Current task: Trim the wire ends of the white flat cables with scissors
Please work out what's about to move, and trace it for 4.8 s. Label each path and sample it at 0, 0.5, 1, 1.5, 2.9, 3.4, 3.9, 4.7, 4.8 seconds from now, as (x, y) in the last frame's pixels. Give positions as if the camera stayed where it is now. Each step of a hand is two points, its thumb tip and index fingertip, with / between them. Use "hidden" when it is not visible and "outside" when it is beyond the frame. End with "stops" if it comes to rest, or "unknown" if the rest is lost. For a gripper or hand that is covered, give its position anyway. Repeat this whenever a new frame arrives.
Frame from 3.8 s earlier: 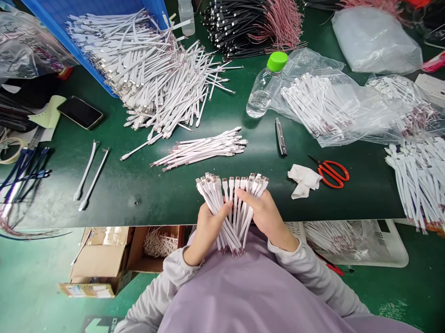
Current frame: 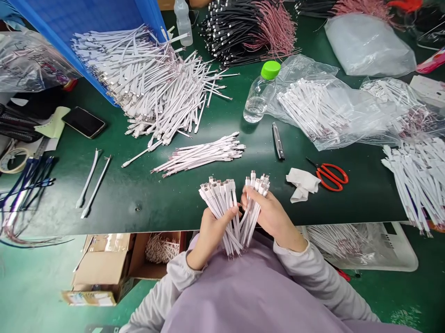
left hand: (238, 207)/(237, 210) (235, 205)/(234, 203) (236, 208)/(234, 211) (234, 207)/(232, 208) (222, 191)/(225, 193) (225, 193)/(228, 194) (225, 194)/(226, 196) stops
right hand: (245, 188)/(244, 196) (240, 196)/(249, 201) (241, 191)/(240, 194) (238, 195)/(236, 194) (230, 197)/(232, 201) (229, 201)/(234, 213) stops

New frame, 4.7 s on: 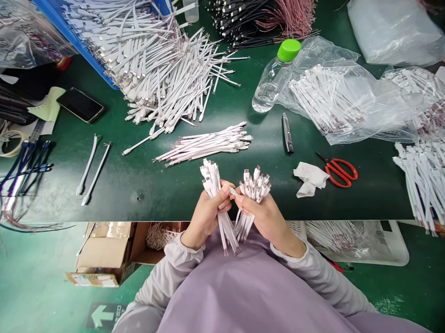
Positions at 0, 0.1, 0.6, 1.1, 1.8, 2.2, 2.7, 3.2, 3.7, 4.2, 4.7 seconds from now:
bundle of white flat cables: (233, 203) (233, 204) (234, 204) (237, 206) (240, 205) (241, 203) (242, 203) (243, 203) (242, 203) (245, 202) (249, 201)
left hand: (233, 186)/(232, 188) (233, 186)/(232, 189) (232, 186)/(234, 188) (239, 199)/(236, 194) (240, 201)/(237, 202) (240, 200)/(240, 201) (241, 200)/(239, 202) (241, 200)/(237, 206) (238, 196)/(235, 200) (245, 202)/(239, 204) (242, 200)/(236, 202)
right hand: (236, 196)/(244, 205) (235, 195)/(244, 206) (237, 197)/(239, 204) (245, 189)/(246, 194) (245, 188)/(247, 193) (243, 190)/(243, 192) (247, 187)/(248, 192) (244, 189)/(246, 192) (241, 192)/(243, 193) (243, 191)/(245, 192) (245, 187)/(247, 190)

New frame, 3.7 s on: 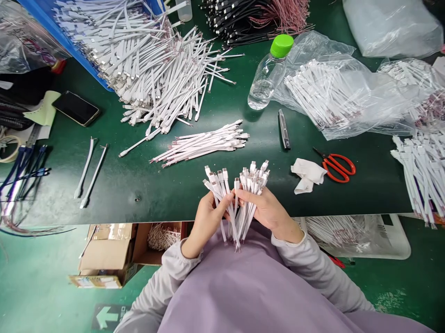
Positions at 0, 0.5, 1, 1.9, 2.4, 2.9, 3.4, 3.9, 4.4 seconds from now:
bundle of white flat cables: (239, 202) (242, 200) (245, 199) (248, 198) (248, 198) (248, 198) (247, 199) (245, 198) (255, 208)
left hand: (235, 195)/(232, 198) (242, 200)/(236, 202) (239, 199)/(234, 201) (237, 195)/(231, 197) (238, 199)/(233, 207) (241, 204)/(238, 206) (232, 197)/(231, 204) (239, 192)/(237, 180) (278, 178)/(276, 176)
right hand: (237, 190)/(239, 192) (239, 190)/(241, 190) (241, 185)/(244, 188) (242, 181)/(243, 184) (236, 186)/(240, 187) (237, 190)/(238, 189) (236, 190)/(238, 185) (234, 187)/(231, 181) (265, 172)/(250, 192)

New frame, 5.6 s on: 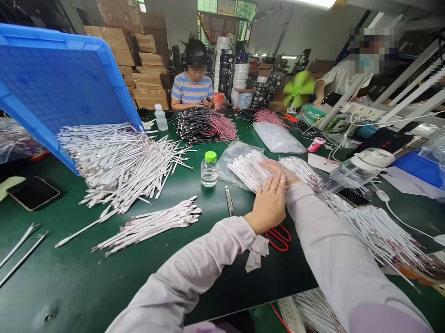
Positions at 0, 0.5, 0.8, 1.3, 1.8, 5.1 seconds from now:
bundle of white flat cables: (153, 226) (163, 219) (156, 225) (187, 177) (185, 195) hidden
left hand: (280, 203)/(286, 181) (155, 228)/(163, 211) (156, 226)/(162, 222) (155, 236)/(167, 231) (164, 227)/(172, 223) unknown
right hand: (261, 155)/(259, 154) (245, 228)/(236, 216) (173, 241)/(166, 221) (177, 185)/(182, 183) (179, 176)/(184, 173) (153, 237)/(162, 213)

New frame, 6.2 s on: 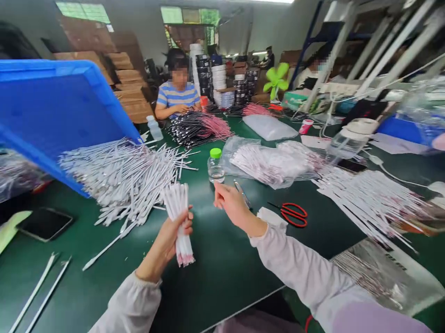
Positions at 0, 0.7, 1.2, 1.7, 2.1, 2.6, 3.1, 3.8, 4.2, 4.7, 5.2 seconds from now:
bundle of white flat cables: (180, 222) (193, 232) (194, 232) (194, 233) (195, 233) (197, 235) (198, 234) (197, 231) (198, 232) (199, 236) (188, 230)
left hand: (192, 212)/(192, 208) (206, 226)/(205, 225) (206, 228)/(205, 227) (206, 226)/(205, 227) (204, 224)/(204, 226) (207, 228)/(204, 223) (202, 223)/(203, 224) (203, 224)/(204, 228) (205, 226)/(204, 228) (206, 224)/(205, 224) (199, 215)/(203, 215)
right hand: (214, 182)/(219, 199) (204, 207)/(203, 211) (201, 211)/(204, 215) (201, 211)/(205, 216) (202, 210)/(206, 214) (201, 211)/(202, 216) (203, 210)/(210, 217) (204, 207)/(203, 211) (201, 211)/(199, 214) (199, 215)/(201, 226) (266, 210)/(270, 209)

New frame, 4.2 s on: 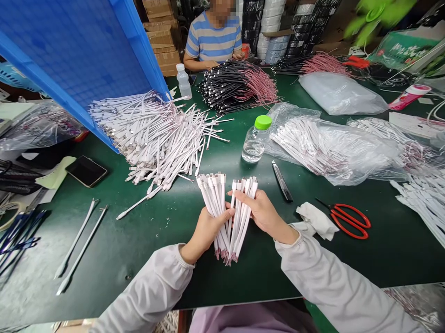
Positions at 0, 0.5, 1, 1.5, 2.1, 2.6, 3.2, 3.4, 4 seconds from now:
bundle of white flat cables: (226, 213) (226, 217) (214, 206) (217, 212) stops
clear bottle with green cap: (256, 140) (256, 140) (256, 140) (256, 141) (255, 142) (294, 121) (252, 151) stops
crumpled white tissue: (316, 221) (316, 221) (313, 221) (276, 134) (267, 124) (282, 153) (274, 154) (239, 209) (239, 221)
left hand: (235, 209)/(232, 209) (237, 207)/(234, 205) (231, 195)/(232, 194) (233, 197)/(234, 194) (231, 200)/(233, 200) (229, 200)/(232, 201) (230, 199)/(230, 202) (231, 200)/(226, 206) (232, 201)/(228, 207)
right hand: (234, 192)/(229, 193) (231, 195)/(229, 206) (317, 207)/(320, 206) (279, 121)/(282, 126) (259, 126)/(267, 121) (280, 119)/(269, 134) (265, 139)/(273, 149) (234, 189)/(235, 189) (231, 196)/(243, 201)

